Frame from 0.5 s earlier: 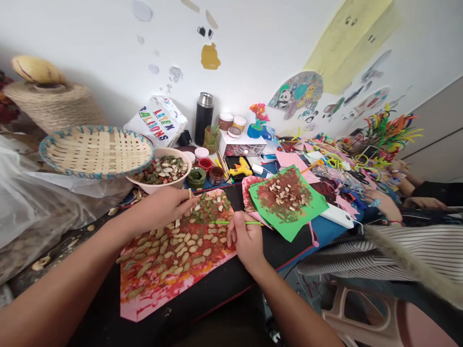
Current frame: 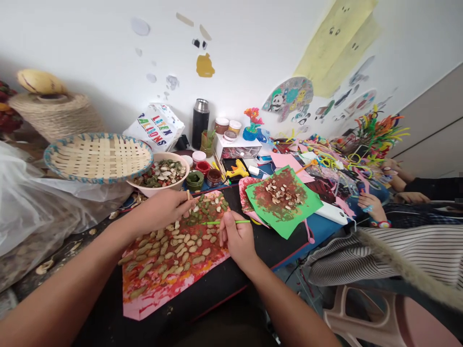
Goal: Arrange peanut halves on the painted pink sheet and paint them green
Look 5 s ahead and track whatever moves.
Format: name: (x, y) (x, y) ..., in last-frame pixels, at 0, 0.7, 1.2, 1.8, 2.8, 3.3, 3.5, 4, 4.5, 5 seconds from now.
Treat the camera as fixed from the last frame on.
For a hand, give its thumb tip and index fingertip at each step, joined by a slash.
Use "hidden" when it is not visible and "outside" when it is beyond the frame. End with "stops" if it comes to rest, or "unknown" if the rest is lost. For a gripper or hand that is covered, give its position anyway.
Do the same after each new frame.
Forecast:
right hand: (228, 211)/(222, 231) (233, 209)/(227, 228) (230, 210)/(223, 229) (232, 210)/(225, 228) (238, 212)/(229, 230) (234, 207)/(225, 225) (234, 207)/(225, 225) (237, 207)/(228, 225) (236, 210)/(227, 228) (231, 213)/(222, 232)

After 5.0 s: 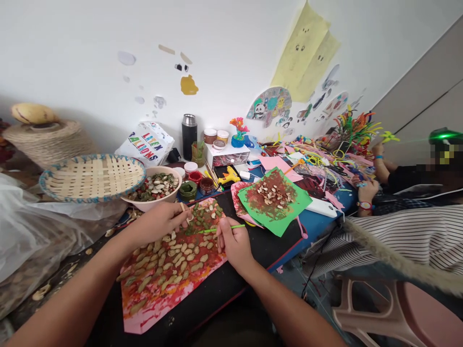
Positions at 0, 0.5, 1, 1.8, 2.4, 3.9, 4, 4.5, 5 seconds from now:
green paintbrush: (221, 229) (221, 229) (215, 231) (220, 229) (220, 230) (244, 222) stops
thin wooden stick: (182, 207) (183, 207) (183, 207) (183, 207) (184, 206) (198, 212) stops
left hand: (195, 214)/(184, 227) (195, 213)/(184, 227) (195, 212)/(184, 226) (196, 213)/(184, 226) (196, 213)/(184, 227) (208, 215)/(201, 229) stops
right hand: (222, 216)/(218, 236) (223, 217)/(217, 238) (216, 221)/(212, 241) (222, 218)/(218, 238) (222, 219)/(217, 239) (251, 208)/(247, 229) (252, 209)/(248, 229) (253, 209)/(247, 230) (250, 210)/(244, 233)

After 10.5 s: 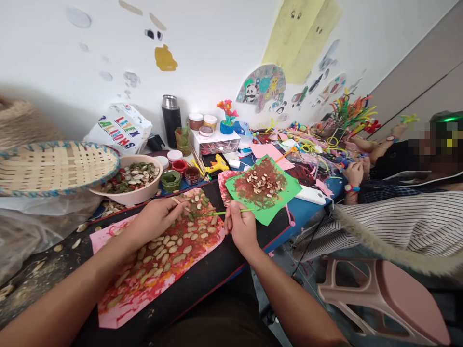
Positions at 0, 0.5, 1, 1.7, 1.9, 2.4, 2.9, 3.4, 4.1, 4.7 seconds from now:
green paintbrush: (225, 213) (222, 214) (230, 213) (228, 214) (228, 214) (224, 214) (223, 214) (238, 210) (230, 213) (238, 212)
right hand: (232, 198)/(227, 219) (229, 202)/(223, 221) (234, 197)/(230, 218) (233, 200)/(229, 221) (234, 200)/(230, 221) (233, 201)/(228, 221) (230, 200)/(224, 220) (250, 197)/(242, 215) (237, 199)/(232, 219) (245, 203)/(238, 220)

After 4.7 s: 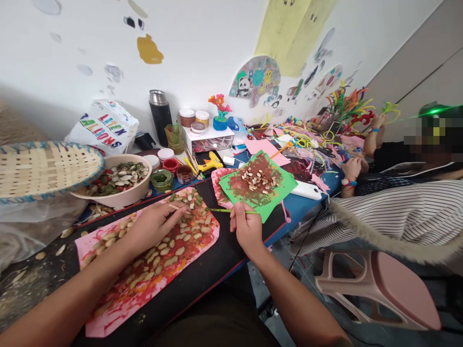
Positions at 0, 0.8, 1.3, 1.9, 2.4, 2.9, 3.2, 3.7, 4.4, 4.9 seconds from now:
green paintbrush: (231, 211) (227, 213) (214, 207) (212, 204) (211, 204) (207, 202) (210, 195) (172, 165) (179, 164) (213, 194)
thin wooden stick: (174, 206) (159, 197) (166, 198) (161, 197) (162, 196) (161, 198) (163, 198) stops
left hand: (187, 209)/(186, 218) (175, 195)/(173, 210) (179, 199)/(174, 215) (173, 197)/(170, 210) (173, 199)/(170, 211) (173, 199)/(169, 212) (173, 199)/(171, 210) (170, 201)/(176, 208) (171, 201)/(175, 207) (175, 198)/(177, 208)
right hand: (238, 202)/(231, 219) (234, 200)/(228, 219) (221, 194)/(215, 214) (216, 191)/(213, 211) (213, 192)/(211, 212) (211, 191)/(209, 209) (212, 180)/(214, 204) (162, 150)/(173, 176) (177, 146)/(183, 174) (215, 179)/(217, 205)

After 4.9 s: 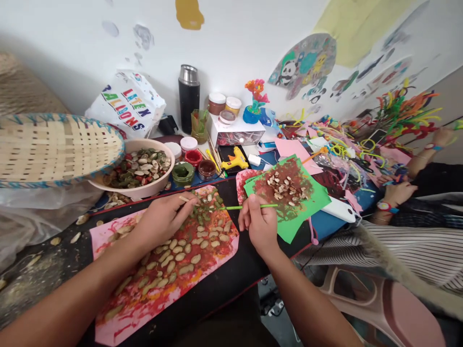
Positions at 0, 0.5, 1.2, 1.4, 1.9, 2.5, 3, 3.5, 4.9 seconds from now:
green paintbrush: (244, 207) (237, 214) (237, 216) (236, 215) (233, 215) (235, 214) (237, 214) (238, 214) (230, 215)
right hand: (251, 193)/(244, 218) (245, 201)/(236, 223) (245, 204)/(237, 225) (245, 204)/(236, 223) (243, 203)/(233, 222) (242, 204)/(233, 223) (246, 203)/(237, 224) (246, 203)/(238, 224) (241, 205)/(233, 225)

